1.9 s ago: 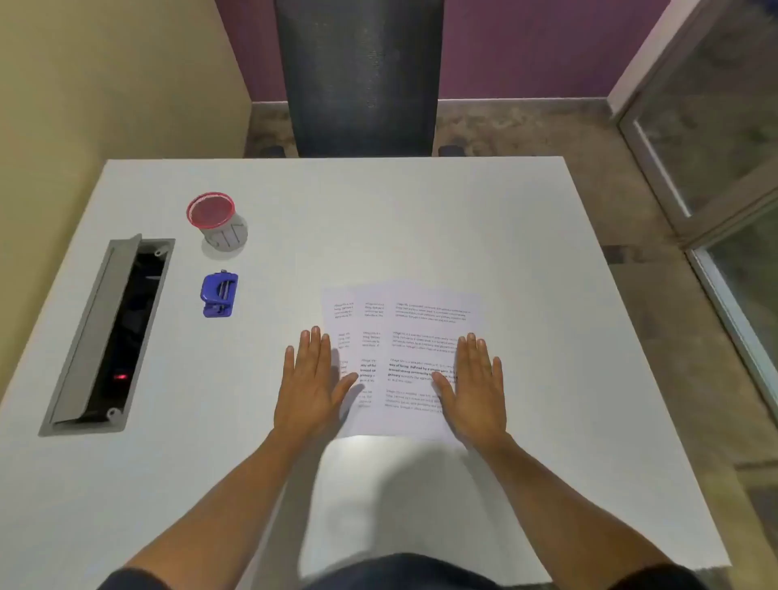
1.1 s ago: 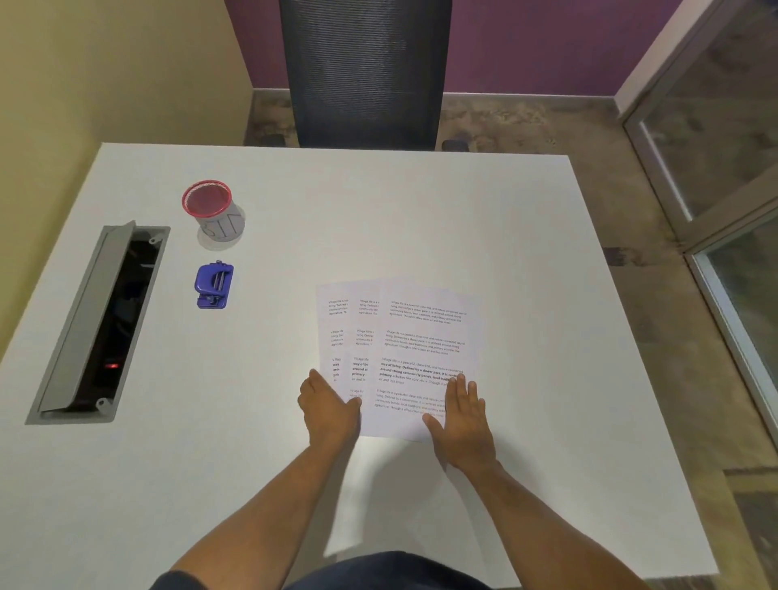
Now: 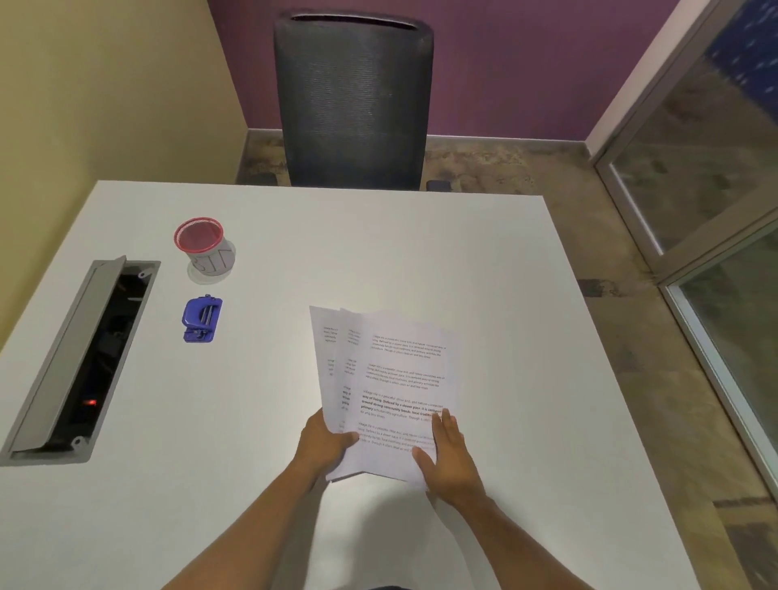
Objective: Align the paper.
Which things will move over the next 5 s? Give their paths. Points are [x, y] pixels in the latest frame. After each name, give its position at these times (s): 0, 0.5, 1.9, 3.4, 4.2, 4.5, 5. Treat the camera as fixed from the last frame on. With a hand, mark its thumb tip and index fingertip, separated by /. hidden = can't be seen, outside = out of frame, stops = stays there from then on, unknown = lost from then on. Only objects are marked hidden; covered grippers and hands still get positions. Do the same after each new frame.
stack of printed white paper sheets: [389, 393] [397, 420] [380, 346] [395, 380] [397, 348] [400, 363] [394, 370]
left hand: [357, 436]/[353, 411] [350, 450]/[350, 417] [324, 364]/[308, 345] [348, 383]/[341, 360] [345, 372]/[336, 345] [319, 378]/[311, 355] [317, 378]/[313, 358]
right hand: [418, 445]/[439, 412] [436, 436]/[431, 420] [439, 377]/[448, 356] [432, 397]/[432, 374] [454, 409]/[455, 381] [471, 398]/[475, 376] [470, 388]/[473, 378]

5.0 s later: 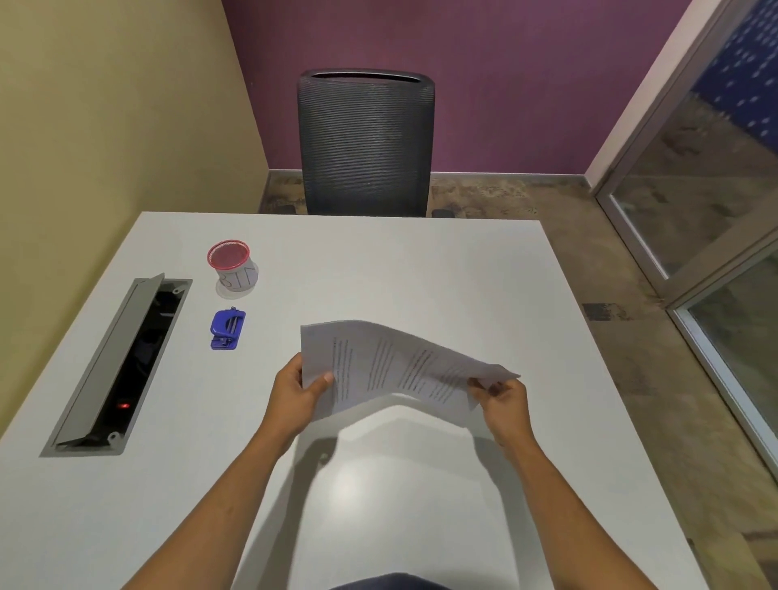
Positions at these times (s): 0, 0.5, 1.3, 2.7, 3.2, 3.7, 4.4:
stack of printed white paper sheets: [399, 364] [392, 389] [399, 387] [395, 359] [391, 364] [391, 377] [394, 342]
left hand: [331, 372]/[328, 353] [326, 391]/[322, 377] [333, 378]/[332, 370] [350, 367]/[345, 348] [348, 370]/[344, 354] [347, 377]/[349, 364] [356, 361]/[352, 339]
right hand: [470, 384]/[471, 374] [456, 402]/[456, 387] [458, 406]/[472, 384] [432, 366]/[432, 350] [430, 375]/[429, 360] [428, 392]/[434, 368] [442, 405]/[450, 375]

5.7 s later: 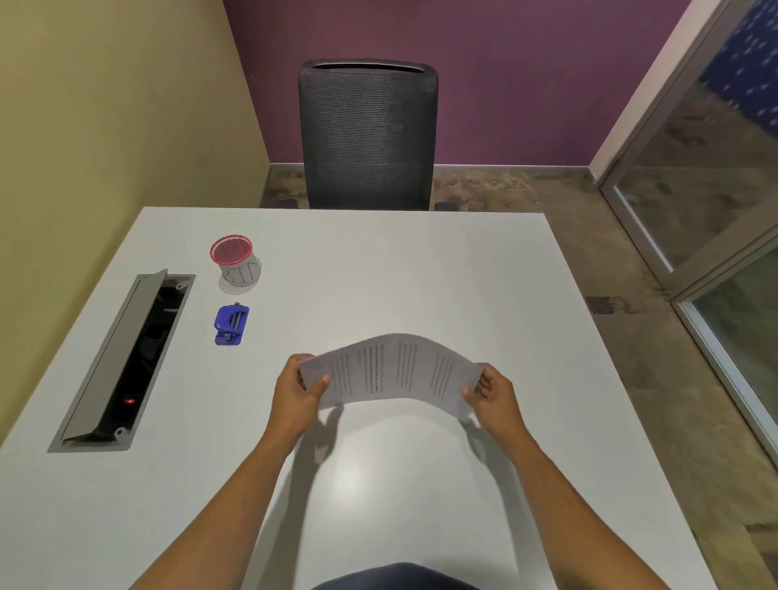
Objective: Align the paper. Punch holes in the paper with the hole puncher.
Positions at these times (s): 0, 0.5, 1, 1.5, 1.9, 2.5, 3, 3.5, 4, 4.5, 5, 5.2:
stack of printed white paper sheets: [391, 367] [393, 362] [415, 337] [393, 350] [377, 357] [364, 361] [374, 360] [412, 390] [426, 401] [419, 399] [409, 393] [408, 393]
blue hole puncher: [231, 324] [231, 324] [231, 324] [231, 324] [231, 324] [230, 321] [249, 332] [318, 365] [350, 382] stops
left hand: [328, 376]/[320, 365] [326, 357]/[324, 349] [336, 361]/[337, 343] [323, 379]/[318, 361] [277, 358]/[281, 359] [222, 314]/[211, 311] [236, 326]/[239, 326] [306, 360]/[312, 362] [340, 378]/[347, 381] [344, 383]/[348, 392] [344, 381]/[347, 380] [345, 382]/[348, 379]
right hand: [463, 390]/[461, 376] [462, 384]/[482, 360] [441, 373]/[442, 354] [425, 370]/[429, 349] [407, 363]/[407, 350] [391, 359]/[391, 347] [399, 361]/[400, 347] [444, 388]/[444, 375] [457, 396]/[454, 386] [451, 394]/[447, 385] [439, 386]/[435, 380] [438, 387]/[433, 379]

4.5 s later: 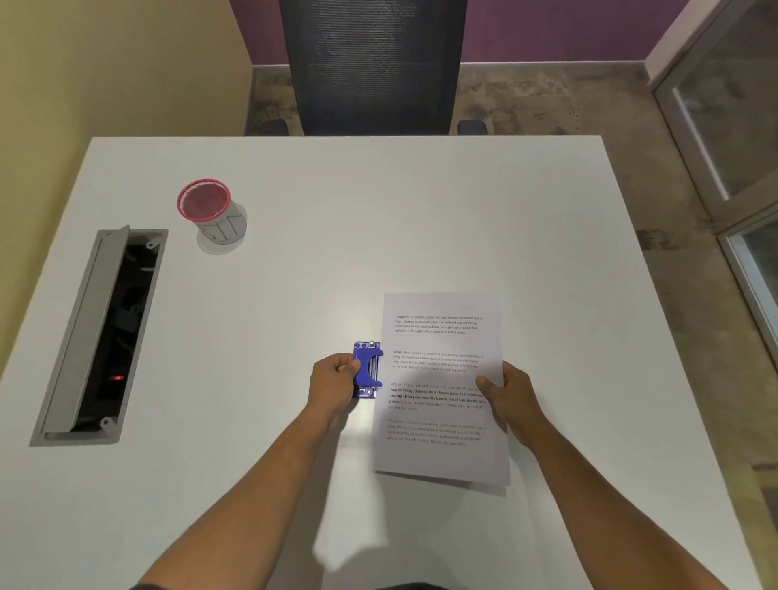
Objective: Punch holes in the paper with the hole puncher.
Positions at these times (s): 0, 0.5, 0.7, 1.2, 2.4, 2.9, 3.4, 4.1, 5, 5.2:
stack of printed white paper sheets: [441, 382] [429, 376] [427, 375] [428, 377] [427, 378] [428, 375] [438, 370] [458, 299] stops
left hand: [354, 365]/[358, 377] [354, 364]/[356, 362] [355, 364]/[358, 362] [355, 365]/[358, 361] [376, 347]/[366, 349] [371, 358]/[375, 348] [374, 344]/[365, 335] [403, 287]/[398, 273] [404, 308]/[394, 279] [403, 302]/[397, 281]
right hand: [479, 379]/[474, 367] [465, 369]/[459, 360] [463, 370]/[457, 359] [465, 372]/[458, 360] [464, 366]/[481, 329] [470, 375]/[480, 330] [479, 371]/[492, 328] [502, 328]/[511, 302] [491, 331]/[507, 302] [492, 331]/[501, 306]

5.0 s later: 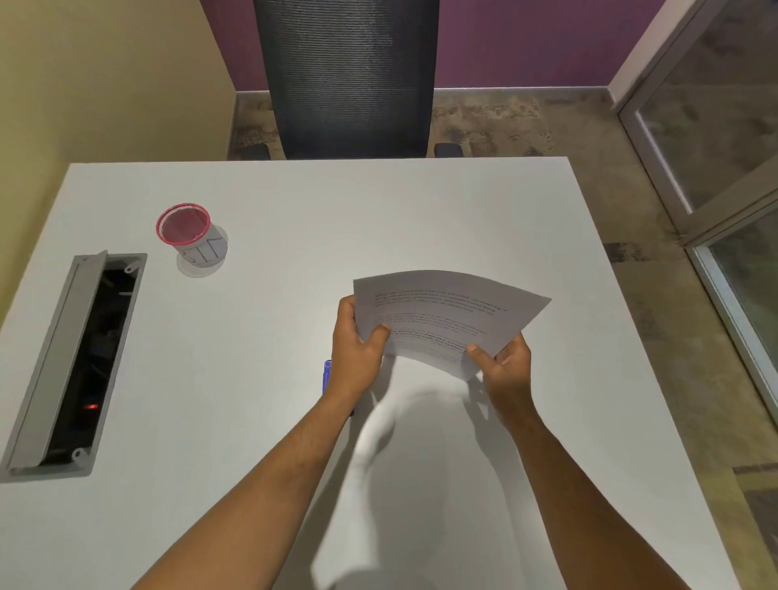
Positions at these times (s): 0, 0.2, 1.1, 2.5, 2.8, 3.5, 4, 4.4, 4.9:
stack of printed white paper sheets: [438, 320] [435, 321] [429, 388] [407, 390] stops
left hand: [383, 325]/[372, 298] [381, 320]/[375, 300] [331, 352]/[332, 343] [333, 371]/[328, 380] [332, 372]/[327, 379] [335, 374]/[324, 382] [333, 376]/[316, 394] [333, 376]/[316, 396] [337, 372]/[327, 385]
right hand: [469, 346]/[482, 317] [469, 345]/[477, 321] [465, 382]/[465, 364] [439, 381]/[440, 367] [433, 383]/[433, 368] [432, 379]/[431, 367] [433, 380]/[430, 369] [433, 380]/[432, 367] [441, 383]/[449, 368]

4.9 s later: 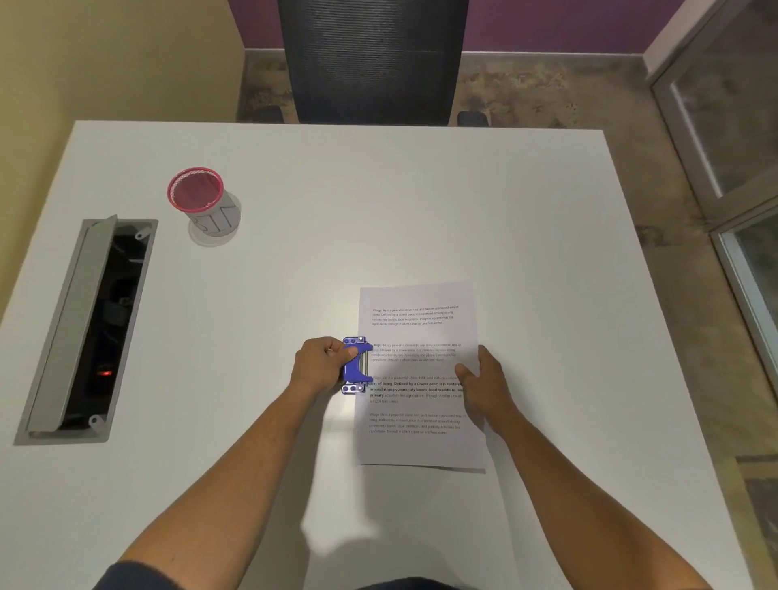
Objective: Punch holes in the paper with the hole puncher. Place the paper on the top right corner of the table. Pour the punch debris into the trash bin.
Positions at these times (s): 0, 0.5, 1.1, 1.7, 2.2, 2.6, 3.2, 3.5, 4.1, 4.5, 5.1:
stack of printed white paper sheets: [419, 373] [441, 378] [445, 385] [489, 377] [565, 299] [580, 238] [578, 188] [571, 187] [577, 182] stops
blue hole puncher: [355, 365] [336, 369] [338, 369] [328, 365] stops
left hand: [354, 350]/[342, 362] [329, 354]/[326, 364] [354, 348]/[339, 336] [446, 378]/[434, 354] [534, 300]/[524, 285] [553, 237]/[539, 224] [550, 185]/[535, 176] [545, 185]/[533, 179] [545, 182]/[522, 175] [532, 233]/[519, 226] [455, 344]/[446, 329]
right hand: [459, 365]/[468, 350] [485, 372]/[482, 358] [488, 380]/[487, 362] [540, 380]/[543, 358] [608, 319]/[615, 302] [621, 250]/[626, 234] [621, 195]/[620, 178] [615, 199]/[620, 183] [630, 195]/[628, 185] [581, 243]/[579, 236] [513, 347]/[510, 336]

